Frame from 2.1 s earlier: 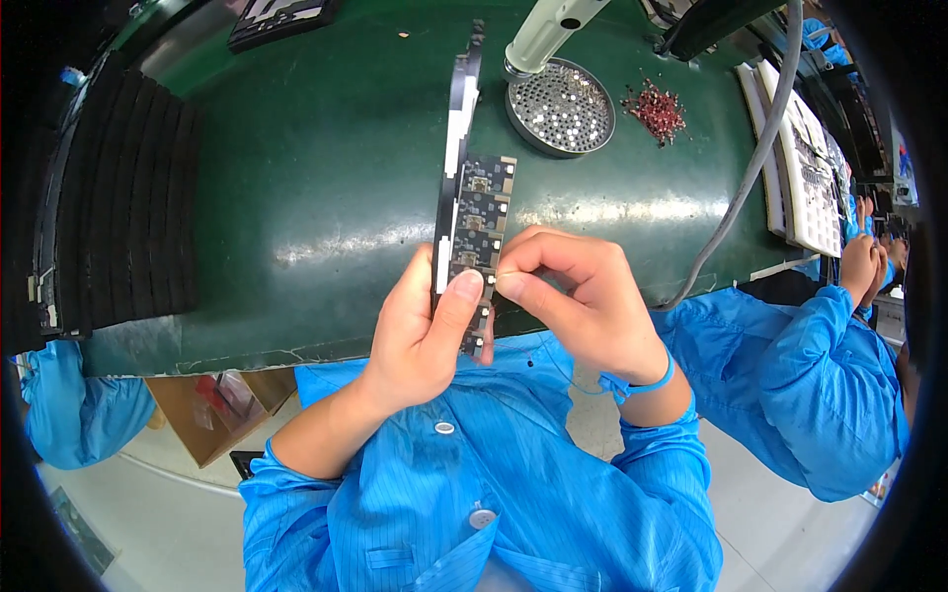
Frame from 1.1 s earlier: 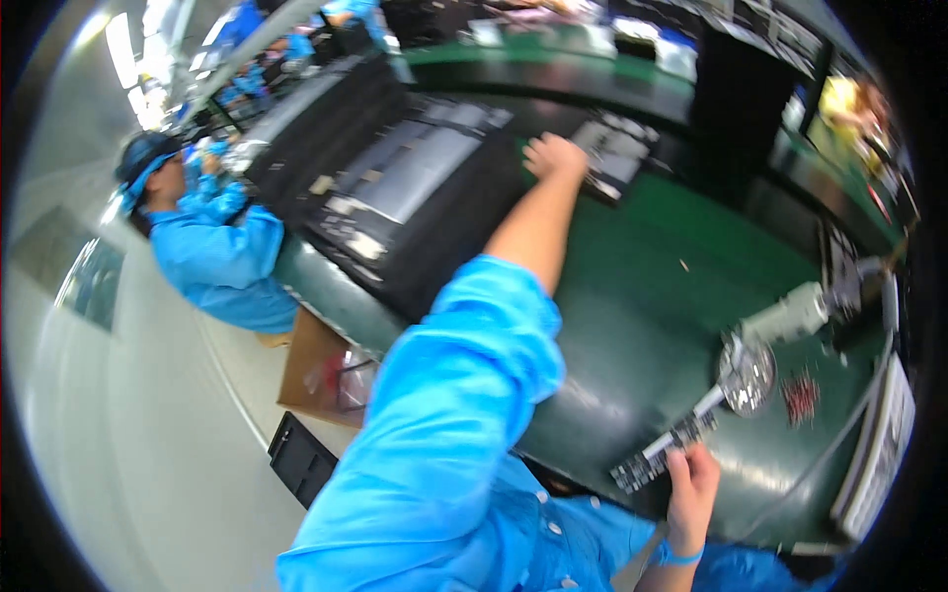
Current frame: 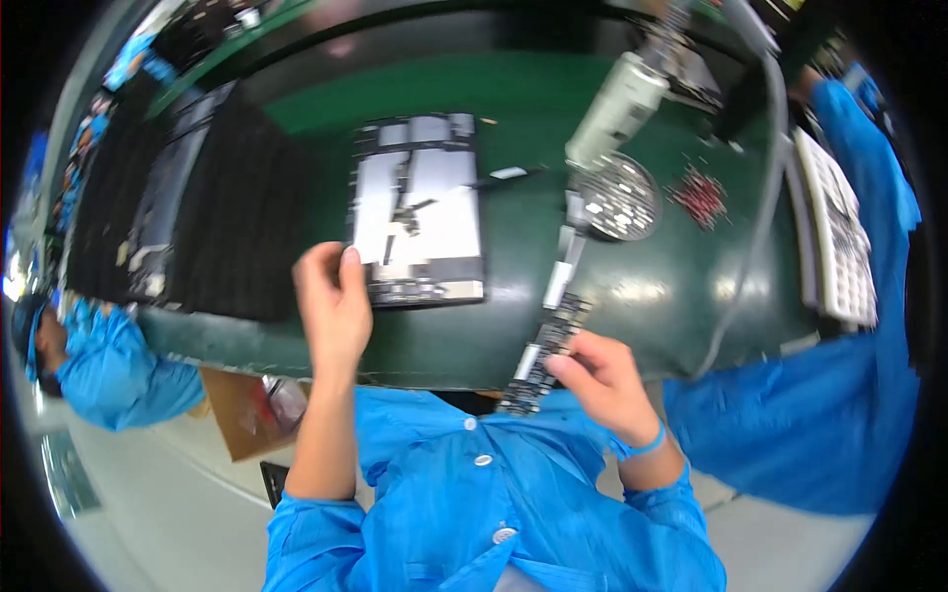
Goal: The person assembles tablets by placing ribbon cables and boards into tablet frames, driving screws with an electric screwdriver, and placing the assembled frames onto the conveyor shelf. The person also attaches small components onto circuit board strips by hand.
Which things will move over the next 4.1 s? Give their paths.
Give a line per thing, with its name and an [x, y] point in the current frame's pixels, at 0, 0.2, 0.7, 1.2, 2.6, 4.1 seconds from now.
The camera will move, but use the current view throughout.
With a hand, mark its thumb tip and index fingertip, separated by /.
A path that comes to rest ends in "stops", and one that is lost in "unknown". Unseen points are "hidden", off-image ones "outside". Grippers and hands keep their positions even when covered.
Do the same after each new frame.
bunch of circuit boards with ribbon cables: [551, 340] [531, 349] [516, 334] [508, 328] [534, 317] [505, 326]
left hand: [349, 255]/[337, 248] [497, 383]/[495, 353] [513, 371]/[513, 354] [508, 370]/[509, 343] [530, 333]/[536, 323] [505, 339]/[518, 332]
right hand: [551, 364]/[550, 368] [544, 380]/[558, 384] [714, 169]/[717, 167] [744, 137]/[742, 133] [562, 349]/[566, 341] [683, 156]/[694, 159]

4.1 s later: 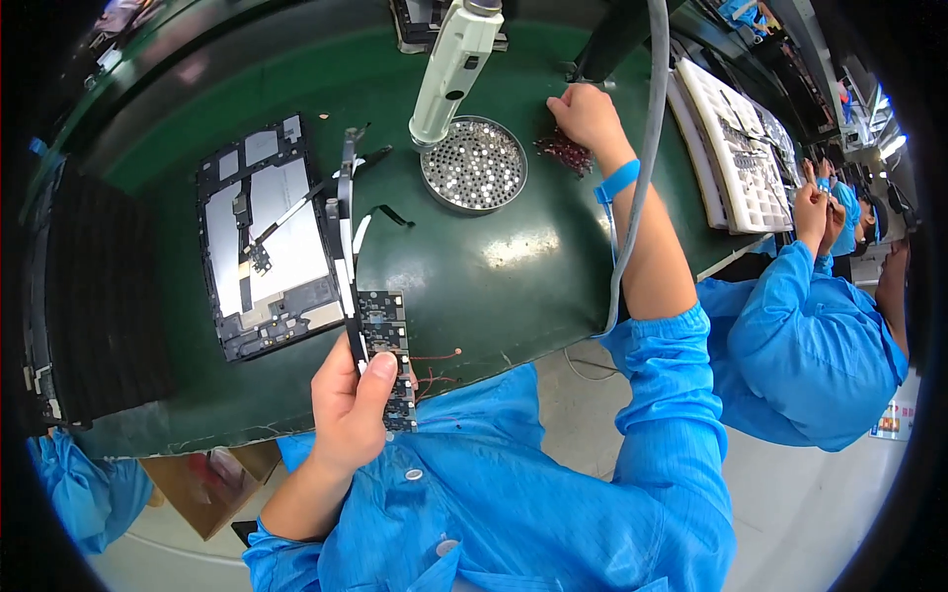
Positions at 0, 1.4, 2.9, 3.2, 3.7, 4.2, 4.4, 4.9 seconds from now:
bunch of circuit boards with ribbon cables: [381, 340] [402, 332] [401, 336] [399, 335] [400, 357] [378, 351] [384, 351] [386, 357]
small component with red wire: hidden [480, 322] [432, 337] [430, 338] [422, 346] [415, 354] [421, 353] [423, 358]
left hand: [384, 355]/[398, 343] [399, 359]/[412, 327] [399, 340]/[402, 329] [398, 339]/[410, 325] [387, 342]/[403, 335] [366, 346]/[385, 333] stops
right hand: [554, 104]/[566, 106] [486, 314]/[469, 302] [443, 341]/[442, 334] [440, 341]/[437, 336] [481, 340]/[474, 332] [570, 113]/[575, 109] [557, 120]/[567, 120] [612, 101]/[606, 97]

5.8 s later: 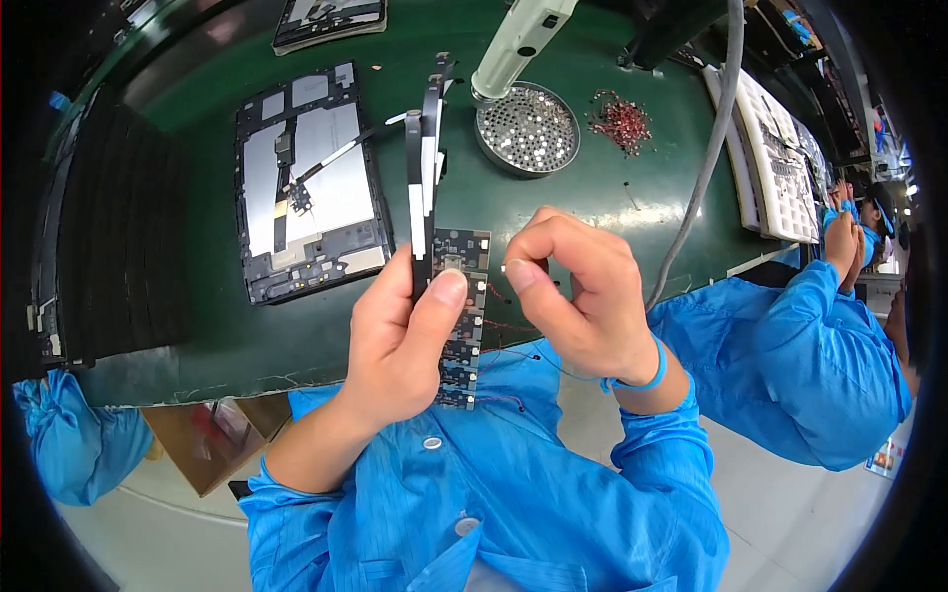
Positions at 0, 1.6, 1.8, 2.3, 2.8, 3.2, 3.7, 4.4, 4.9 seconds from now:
bunch of circuit boards with ribbon cables: [456, 289] [444, 292] [446, 294] [445, 295] [444, 306] [444, 315] [659, 330] [772, 137] [772, 137]
small component with red wire: [505, 268] [469, 269] [470, 259] [474, 269] [475, 274] [475, 277] hidden hidden hidden
left hand: [449, 277]/[469, 254] [429, 270]/[446, 251] [433, 275]/[450, 253] [451, 290]/[449, 274] [445, 289]/[465, 279] [450, 292]/[473, 284] [378, 337]/[416, 311] [282, 284]/[296, 286] [226, 50]/[210, 57]
right hand: [517, 273]/[518, 269] [484, 272]/[479, 276] [483, 262]/[479, 263] [487, 269]/[486, 270] [481, 271]/[476, 275] [480, 276]/[463, 281] [731, 296]/[719, 295] [838, 185]/[833, 182] [529, 341]/[528, 315]

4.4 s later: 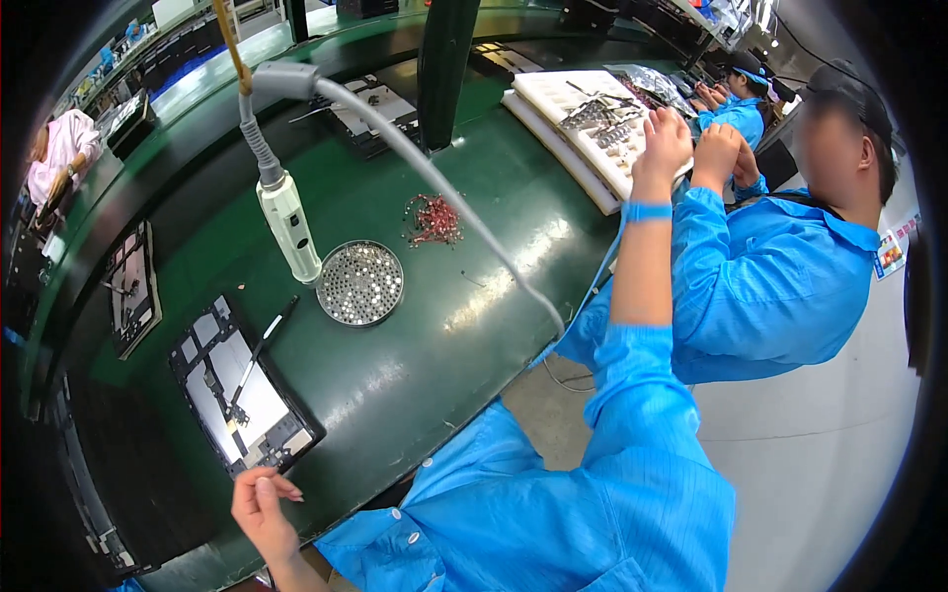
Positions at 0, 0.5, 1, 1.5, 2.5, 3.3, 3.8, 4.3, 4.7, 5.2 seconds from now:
tablet frame with taped screen: [133, 289] [133, 289] [137, 284] [149, 264] [250, 376] [262, 367] stops
white electric screwdriver: [289, 226] [289, 226] [289, 226] [289, 226] [307, 200] [364, 205] [342, 230] [342, 233] [352, 240] [367, 227]
left hand: [258, 478]/[269, 474] [134, 305]/[125, 311] [120, 315]/[120, 324] [120, 291]/[130, 288] [220, 433]/[203, 414] [252, 369]/[249, 341] [291, 459]/[284, 452] [286, 465]/[283, 449] [292, 455]/[284, 443] [286, 455]/[281, 444]
right hand: [671, 110]/[665, 110] [435, 444]/[421, 430] [428, 407]/[424, 401] [428, 405]/[422, 399] [281, 228]/[310, 181] [327, 214]/[325, 178] [314, 239]/[305, 207] [316, 240]/[307, 204] [321, 240]/[317, 199] [336, 235]/[335, 197]

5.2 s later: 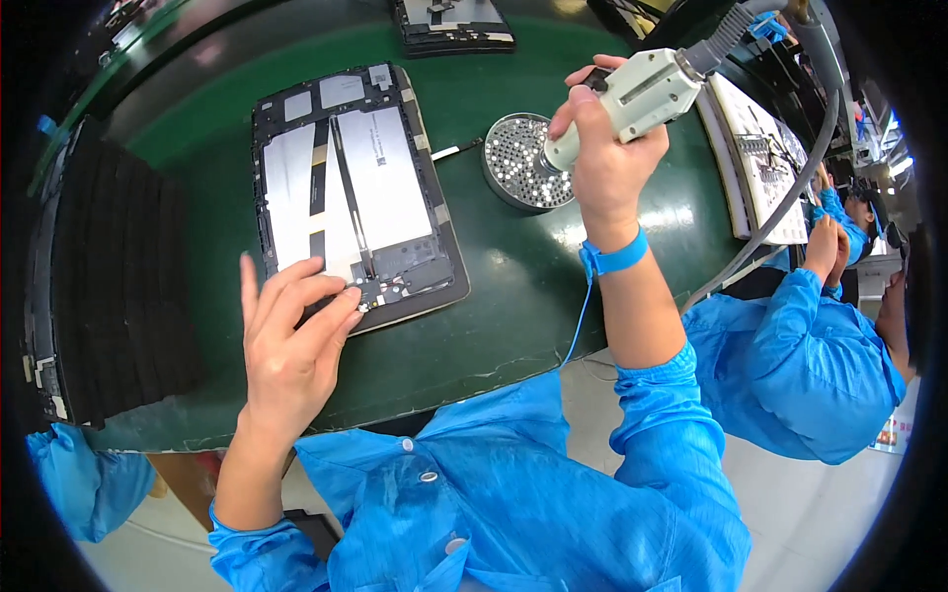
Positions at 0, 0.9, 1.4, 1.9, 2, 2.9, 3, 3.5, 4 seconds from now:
white electric screwdriver: [625, 107] [634, 101] [444, 157] [422, 141] [418, 140] [603, 91] [603, 92] [609, 116] [460, 205]
left hand: [344, 316]/[349, 298] [347, 319]/[350, 304] [349, 317]/[349, 306] [350, 317]/[350, 306] [351, 318]/[351, 307] [357, 338]/[342, 310] unknown
right hand: [577, 93]/[593, 60] [580, 80]/[597, 45] [313, 226]/[304, 112] [300, 243]/[281, 147] [298, 246]/[277, 151] [557, 76]/[574, 54] [557, 77]/[574, 57] [530, 101]/[542, 40] [316, 269]/[318, 158]

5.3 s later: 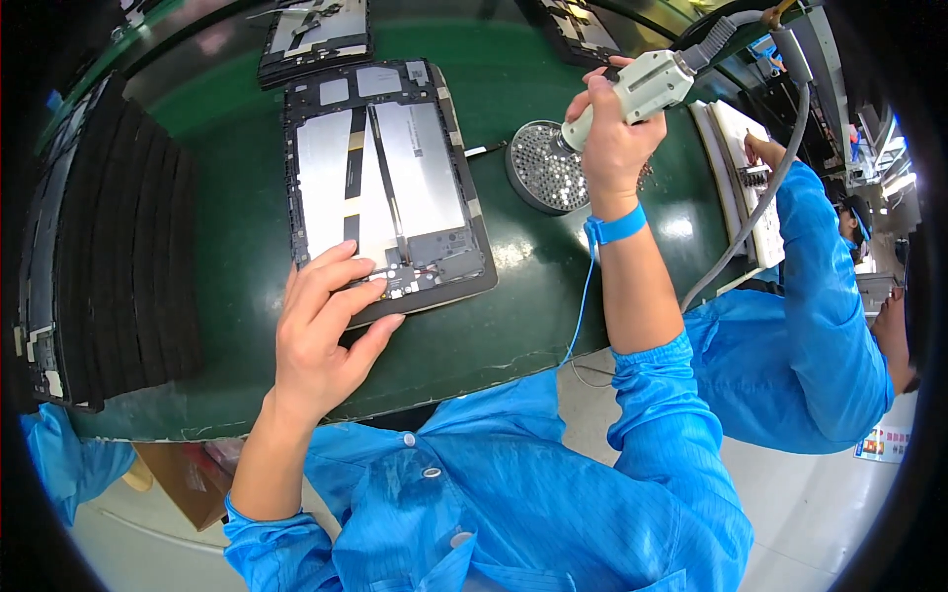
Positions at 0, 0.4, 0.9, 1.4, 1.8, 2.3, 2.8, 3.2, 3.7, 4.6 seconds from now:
tablet frame with taped screen: [385, 188] [385, 188] [385, 188] [385, 188] [380, 189] [383, 189] [382, 163] [386, 6] outside outside
black tablet frame with silver plate: [315, 37] [315, 37] [315, 37] [315, 37] [315, 37] [315, 37] [315, 37] [315, 37] [315, 37] outside
white electric screwdriver: [633, 96] [635, 107] [478, 181] [470, 182] [656, 164] [642, 152] [668, 159] [670, 158] [665, 167] [655, 167]
left hand: [386, 321]/[377, 290] [385, 317]/[374, 284] [390, 313]/[375, 274] [339, 283]/[322, 257] [317, 252]/[311, 280] [312, 284]/[310, 325] [289, 289]/[315, 280] [287, 56]/[305, 66] [248, 49]/[228, 57] [194, 63]/[196, 80]
right hand: [595, 77]/[609, 61] [588, 83]/[600, 43] [357, 242]/[350, 127] [350, 255]/[340, 151] [637, 147]/[640, 84] [589, 146]/[608, 101] [619, 143]/[639, 100] [626, 142]/[648, 105] [617, 155]/[641, 115] [603, 159]/[629, 118]

